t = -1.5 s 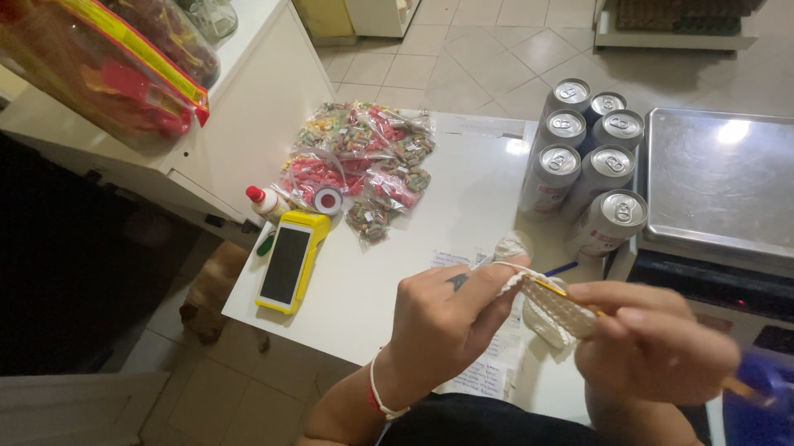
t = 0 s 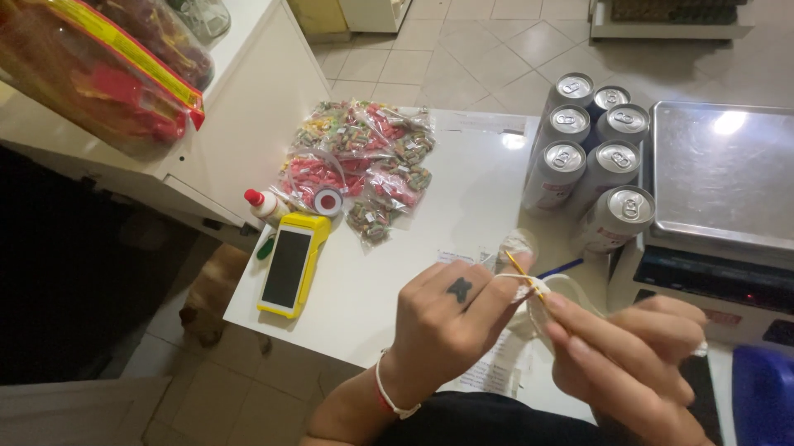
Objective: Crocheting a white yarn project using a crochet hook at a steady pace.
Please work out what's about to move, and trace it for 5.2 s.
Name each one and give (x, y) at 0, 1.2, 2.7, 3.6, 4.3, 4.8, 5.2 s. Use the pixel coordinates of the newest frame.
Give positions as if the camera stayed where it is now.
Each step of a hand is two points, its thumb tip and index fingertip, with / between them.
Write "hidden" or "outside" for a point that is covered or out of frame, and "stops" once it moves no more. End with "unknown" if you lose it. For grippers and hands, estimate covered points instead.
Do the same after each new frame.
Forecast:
gold crochet hook: (543, 300) (586, 262) (583, 325) (611, 277) (597, 317) (573, 308) (553, 307)
white crocheted piece: (531, 297) (532, 333) (538, 300) (558, 307) (554, 307) (548, 293) (556, 297)
left hand: (532, 278)/(518, 280) (524, 324)/(529, 323) (517, 291)/(528, 257) (543, 313)/(547, 291) (539, 299)/(539, 282) (528, 280)/(522, 263) (536, 288)/(530, 277)
right hand: (550, 340)/(570, 340) (596, 245)/(602, 243) (624, 347)/(671, 371) (638, 270)/(645, 269) (644, 289)/(680, 325) (600, 326)/(643, 344) (565, 338)/(592, 365)

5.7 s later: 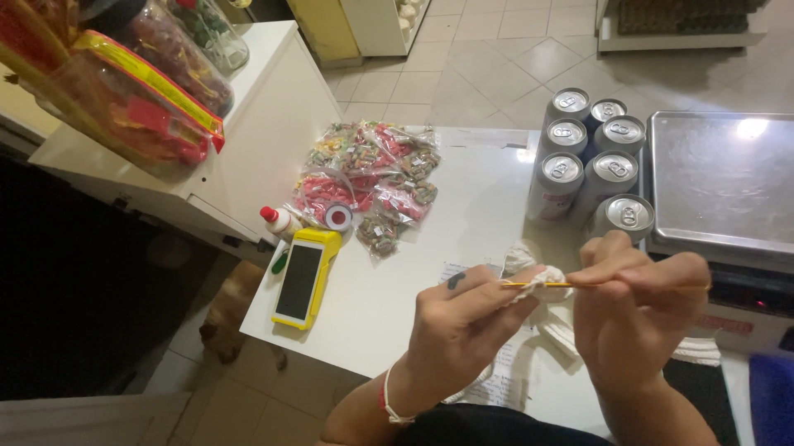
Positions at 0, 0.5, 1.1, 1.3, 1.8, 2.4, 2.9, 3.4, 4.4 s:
gold crochet hook: (583, 285) (607, 271) (544, 300) (536, 286) (613, 262) (571, 243) (604, 255) (576, 293) (579, 274)
white crocheted piece: (546, 290) (536, 314) (531, 294) (529, 299) (546, 328) (538, 315) (532, 304) (529, 299) (539, 283)
left hand: (530, 302)/(533, 264) (516, 306)/(524, 295) (517, 273)/(505, 275) (522, 290)/(526, 261) (526, 327)/(539, 319) (526, 311)/(535, 308) (528, 295)/(528, 290) (516, 281)/(523, 269) (524, 293)/(524, 277)
right hand: (609, 290)/(629, 283) (623, 254)/(636, 258) (560, 320)/(571, 345) (554, 309)/(570, 318) (627, 255)/(631, 250) (576, 224)/(585, 233) (615, 238)/(629, 241) (603, 286)/(639, 304) (605, 283)/(618, 268)

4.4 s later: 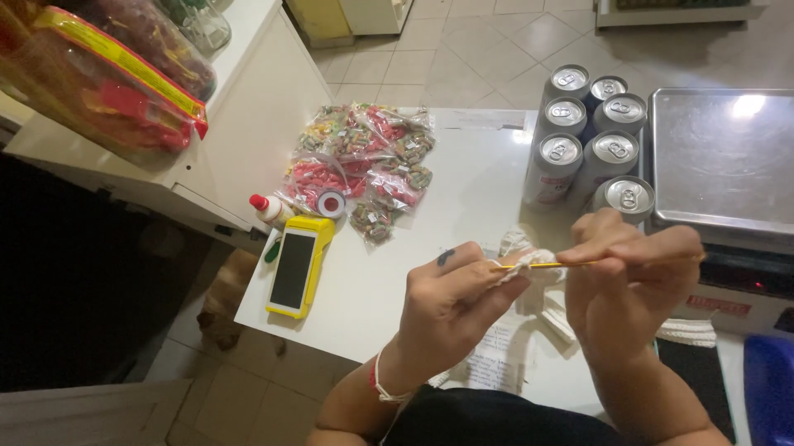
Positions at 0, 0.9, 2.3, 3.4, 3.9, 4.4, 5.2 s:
gold crochet hook: (581, 263) (533, 274) (598, 260) (524, 281) (615, 277) (585, 279) (603, 279)
white crocheted piece: (538, 273) (521, 271) (530, 304) (536, 281) (536, 297) (530, 294) (539, 319)
left hand: (522, 282)/(522, 266) (509, 246)/(498, 251) (528, 305)/(522, 290) (525, 280)/(522, 266) (520, 295)/(518, 287) (523, 284)/(518, 262) (524, 321)/(531, 305)
right hand: (609, 272)/(622, 256) (546, 298)/(578, 316) (620, 243)/(637, 243) (539, 316)/(559, 323) (632, 266)/(660, 267) (621, 273)/(640, 268) (620, 278)/(633, 267)

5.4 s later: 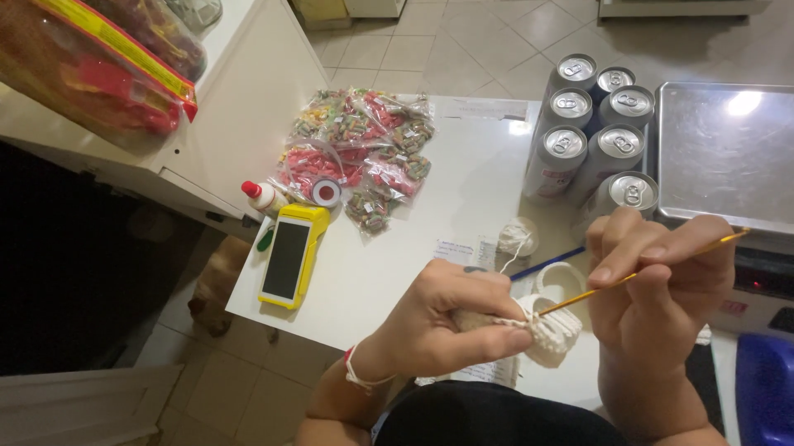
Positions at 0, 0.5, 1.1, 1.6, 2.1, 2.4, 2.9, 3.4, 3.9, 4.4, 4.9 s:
gold crochet hook: (630, 278) (571, 253) (559, 275) (613, 264) (593, 306) (537, 282) (629, 276) (559, 293) (577, 269) (614, 247) (558, 233)
white crocheted piece: (546, 333) (532, 327) (541, 306) (559, 305) (546, 301) (537, 296) (546, 300) (535, 284) (552, 295) (533, 327) (533, 290)
left hand: (528, 337)/(536, 328) (524, 325)/(525, 318) (528, 307)/(519, 295) (529, 311)/(520, 293) (522, 291)/(514, 278) (530, 286)/(530, 263) (529, 300)/(544, 285) (522, 267)/(520, 259) (526, 288)/(542, 250) (522, 313)/(524, 320) (527, 290)/(496, 306)
right hand: (653, 270)/(654, 264) (581, 229)/(589, 242) (569, 276)/(555, 276) (636, 243)/(641, 255) (598, 310)/(638, 314) (559, 317)/(591, 318) (660, 265)/(694, 270) (601, 303)/(618, 316) (591, 271)/(608, 270) (637, 239)/(632, 237) (574, 214)/(583, 232)

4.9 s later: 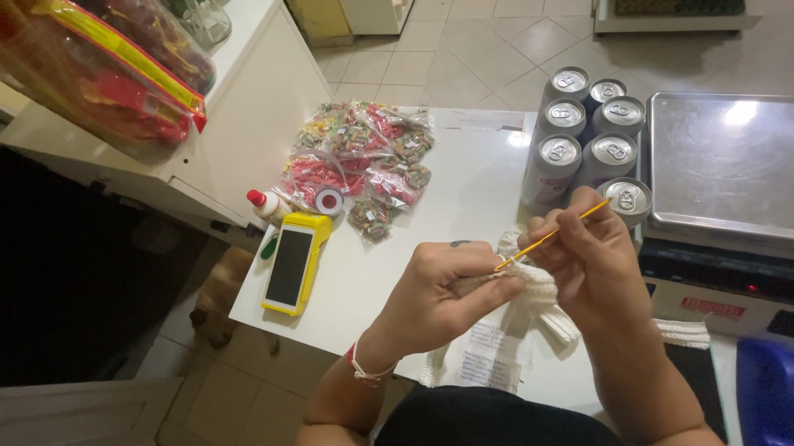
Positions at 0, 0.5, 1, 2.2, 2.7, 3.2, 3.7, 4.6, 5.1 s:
gold crochet hook: (552, 234) (615, 269) (537, 286) (581, 247) (546, 260) (614, 237) (560, 227) (530, 214) (503, 217)
white crocheted piece: (528, 287) (522, 283) (524, 268) (531, 272) (536, 275) (538, 311) (539, 295) (508, 243) (466, 249)
left hand: (522, 285)/(493, 302) (530, 285)/(523, 276) (513, 256)/(497, 256) (525, 264)/(522, 244) (522, 277)/(529, 236) (526, 299)/(525, 305) (529, 282)/(532, 284) (473, 261)/(457, 237) (434, 270)/(444, 275)
right hand: (567, 216)/(576, 232) (633, 249)/(664, 260) (556, 315)/(585, 329) (598, 234)/(614, 239) (586, 268)/(591, 269) (633, 229)/(634, 226) (571, 203)/(577, 212) (545, 199)/(534, 222) (504, 205)/(501, 222)

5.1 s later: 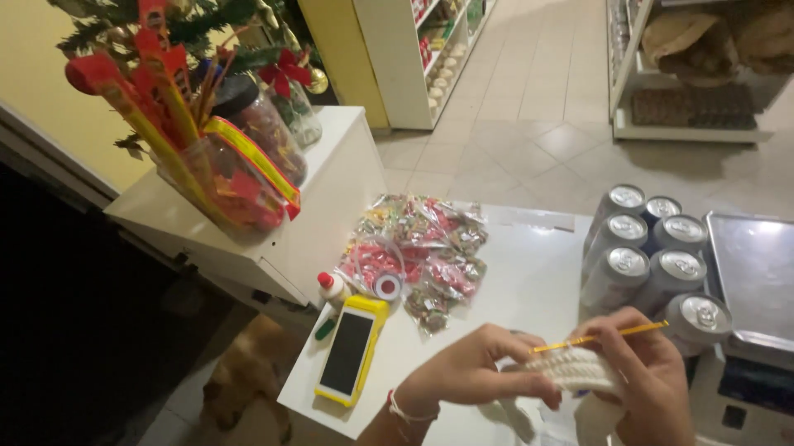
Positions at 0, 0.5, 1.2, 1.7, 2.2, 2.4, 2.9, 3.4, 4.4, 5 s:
gold crochet hook: (598, 337) (594, 340) (600, 354) (603, 355) (655, 354) (657, 367) (603, 397) (628, 382) (620, 398) (650, 367)
white crocheted piece: (571, 369) (576, 370) (587, 394) (590, 392) (590, 390) (591, 392) (580, 384) (597, 384) (591, 394) (593, 396)
left hand: (550, 391)/(558, 397) (552, 369)/(564, 356) (579, 408)/(577, 405) (571, 390)/(577, 376) (579, 392)/(580, 374) (580, 388)/(579, 373) (567, 367)/(561, 351) (584, 388)/(586, 360) (579, 365)/(563, 361) (595, 411)/(593, 395)
right hand: (599, 326)/(595, 341) (605, 332)/(595, 341) (609, 347)/(606, 354) (615, 349)/(605, 349) (669, 345)/(670, 339) (670, 354)/(690, 357) (623, 427)/outside (648, 391)/(672, 389) (663, 430)/outside (665, 367)/(668, 366)

